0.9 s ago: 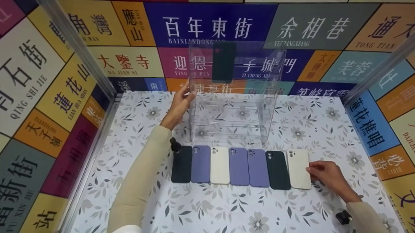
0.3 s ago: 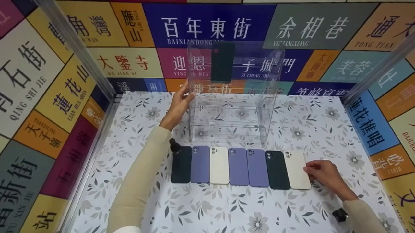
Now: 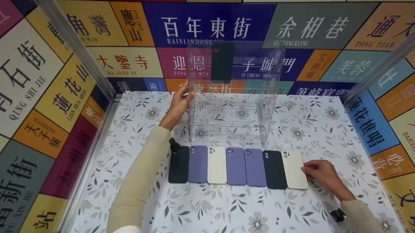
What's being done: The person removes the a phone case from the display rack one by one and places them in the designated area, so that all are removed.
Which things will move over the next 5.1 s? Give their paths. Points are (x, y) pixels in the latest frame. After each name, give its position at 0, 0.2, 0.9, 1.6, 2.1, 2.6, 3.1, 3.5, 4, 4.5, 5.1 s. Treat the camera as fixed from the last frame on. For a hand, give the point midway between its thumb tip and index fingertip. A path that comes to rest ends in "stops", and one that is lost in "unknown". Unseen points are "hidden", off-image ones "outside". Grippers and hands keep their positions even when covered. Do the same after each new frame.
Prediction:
dark green phone case: (222, 61) (222, 61) (222, 61) (222, 61) (222, 61) (222, 61) (222, 61) (222, 61) (222, 62) (238, 51) (256, 60)
right hand: (306, 165) (305, 164) (305, 130) (291, 91) (272, 81) (257, 72) (247, 68) (238, 68) (235, 66) (249, 57) (268, 65)

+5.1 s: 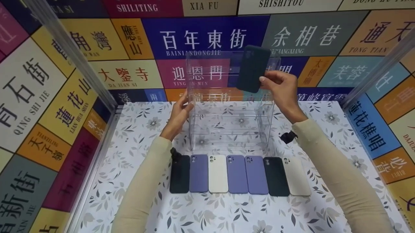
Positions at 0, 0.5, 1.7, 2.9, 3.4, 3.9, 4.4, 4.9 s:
dark green phone case: (253, 69) (269, 80) (288, 115) (299, 133) (306, 141) (311, 148) (318, 157) (322, 164)
right hand: (265, 73) (281, 84) (302, 118) (310, 137) (319, 144) (325, 151) (332, 160) (335, 166)

